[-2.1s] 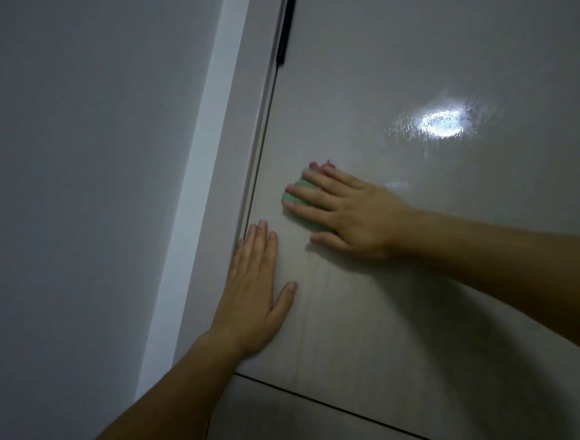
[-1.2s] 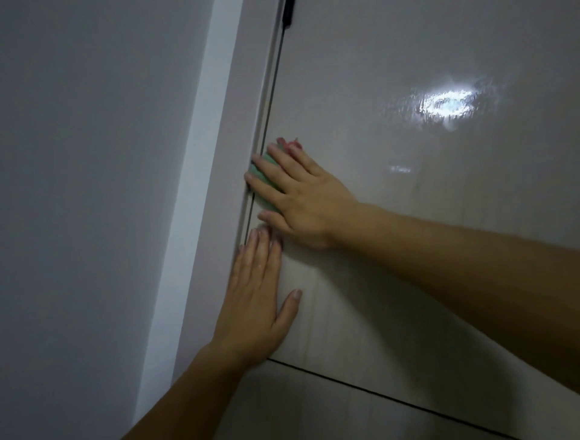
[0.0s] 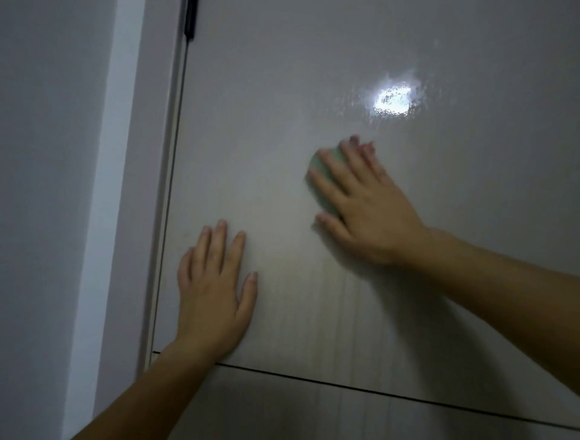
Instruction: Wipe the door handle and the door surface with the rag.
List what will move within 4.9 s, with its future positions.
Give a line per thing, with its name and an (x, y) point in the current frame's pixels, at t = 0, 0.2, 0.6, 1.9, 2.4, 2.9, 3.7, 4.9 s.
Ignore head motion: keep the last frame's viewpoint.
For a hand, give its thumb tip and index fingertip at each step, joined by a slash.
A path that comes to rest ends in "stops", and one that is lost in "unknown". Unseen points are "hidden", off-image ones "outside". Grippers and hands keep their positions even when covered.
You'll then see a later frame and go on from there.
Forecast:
green and pink rag: (339, 170) (345, 186) (380, 186) (510, 244) (519, 331) outside outside (498, 368)
left hand: (250, 271)/(238, 230) (279, 274)/(267, 230) (284, 274)/(266, 229) (389, 314)/(380, 263) (456, 384)/(453, 323) (450, 377)/(449, 323) (496, 406)/(489, 342) (430, 381)/(432, 330)
right hand: (318, 211)/(317, 164) (337, 226)/(323, 184) (368, 229)/(357, 185) (466, 270)/(482, 221) (478, 362)/(485, 307) (557, 388)/outside outside (450, 390)/(473, 339)

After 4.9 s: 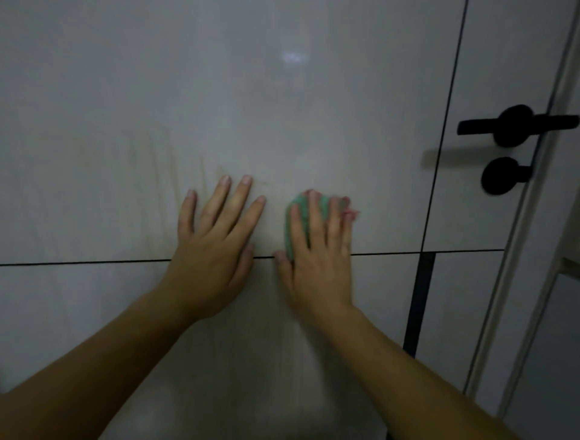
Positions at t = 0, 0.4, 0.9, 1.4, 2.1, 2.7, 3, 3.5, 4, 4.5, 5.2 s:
green and pink rag: (318, 220) (266, 218) (229, 215) (196, 154) (141, 189) (73, 120) (29, 103) outside outside outside (62, 259)
left hand: (250, 239)/(257, 195) (175, 246)/(163, 199) (145, 243)/(129, 196) (130, 242)/(123, 195) (80, 236)/(75, 189) (28, 233)/(13, 183) (1, 242)/outside (5, 296)/outside outside (5, 303)/outside (22, 296)/outside
right hand: (279, 245)/(299, 199) (231, 251)/(241, 200) (223, 255)/(202, 214) (180, 197)/(164, 146) (144, 230)/(110, 191) (65, 174)/(37, 117) (37, 160)/(5, 108) outside outside outside (83, 296)/(35, 272)

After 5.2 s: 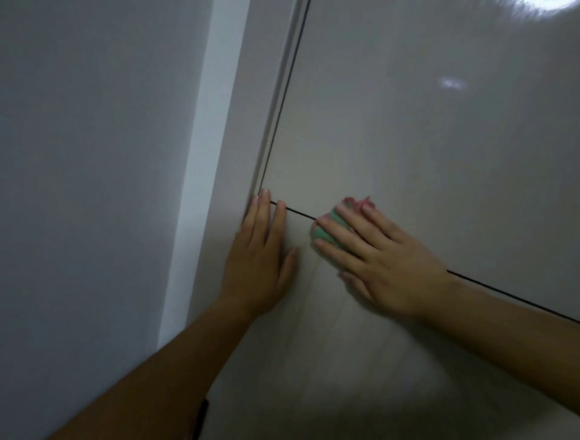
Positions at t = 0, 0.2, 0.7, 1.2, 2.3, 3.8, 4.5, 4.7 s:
green and pink rag: (343, 226) (387, 173) (365, 209) (462, 263) outside outside outside outside
left hand: (295, 244)/(277, 200) (297, 246)/(277, 201) (310, 276)/(299, 229) (375, 307)/(385, 259) outside outside outside outside
right hand: (343, 267)/(320, 229) (371, 212)/(359, 168) (353, 248)/(343, 205) (429, 298)/(433, 253) outside outside outside outside

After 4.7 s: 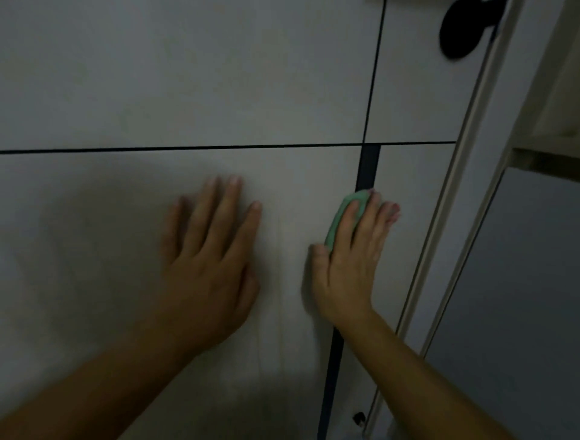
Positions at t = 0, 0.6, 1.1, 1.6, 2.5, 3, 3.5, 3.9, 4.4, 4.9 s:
green and pink rag: (357, 217) (288, 236) (244, 209) (173, 151) (224, 267) (211, 279) (81, 185) (23, 185) (51, 275) (118, 253)
left hand: (249, 258)/(249, 199) (218, 263)/(217, 206) (166, 262)/(160, 202) (93, 262)/(71, 194) (136, 291)/(125, 232) (122, 291)/(111, 233) outside outside outside outside
right hand: (319, 235)/(355, 198) (257, 269)/(261, 220) (222, 245)/(211, 194) (146, 200)/(130, 131) (208, 297)/(192, 255) (183, 315)/(177, 270) (59, 242)/(36, 177) (18, 244)/outside (57, 318)/(2, 282) (103, 293)/(86, 241)

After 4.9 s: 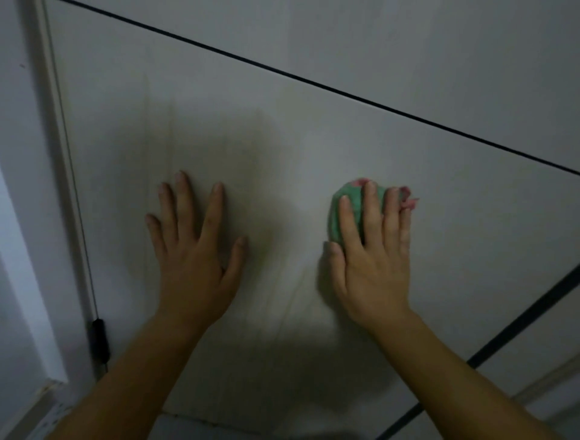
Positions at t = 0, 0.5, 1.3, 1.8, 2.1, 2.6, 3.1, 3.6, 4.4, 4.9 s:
green and pink rag: (370, 210) (258, 163) (178, 155) (156, 127) (154, 114) (113, 85) (120, 154) (108, 177) (112, 239) (152, 237)
left hand: (242, 234)/(214, 186) (207, 225)/(172, 181) (162, 231)/(136, 194) (198, 154)/(170, 100) (200, 150)/(178, 92) (171, 134)/(132, 66) (164, 165)/(116, 116) (130, 173)/(75, 143) (139, 241)/(93, 217) (187, 243)/(148, 210)
right hand: (333, 237)/(353, 191) (238, 210)/(225, 157) (182, 212)/(156, 160) (262, 225)/(242, 181) (258, 211)/(242, 157) (229, 206)/(218, 155) (243, 229)/(231, 182) (237, 242)/(226, 172) (212, 267)/(197, 219) (269, 260)/(257, 220)

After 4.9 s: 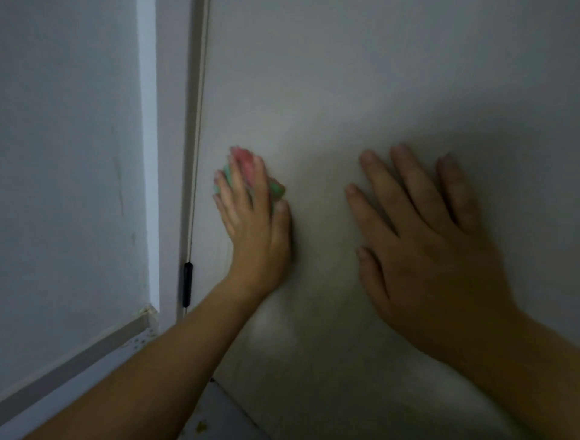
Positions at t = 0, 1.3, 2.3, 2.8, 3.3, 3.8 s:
green and pink rag: (247, 181) (314, 61) (250, 275) (300, 284) (346, 302) (318, 231)
left hand: (278, 197)/(252, 152) (350, 104)/(344, 35) (287, 288)/(251, 251) (339, 309)/(307, 264) (376, 322)/(348, 273) (350, 260)/(324, 210)
right hand: (367, 237)/(365, 181) (404, 264)/(410, 195) (310, 266)/(311, 214) (347, 297)/(346, 242) (395, 340)/(399, 275) (401, 349)/(399, 278)

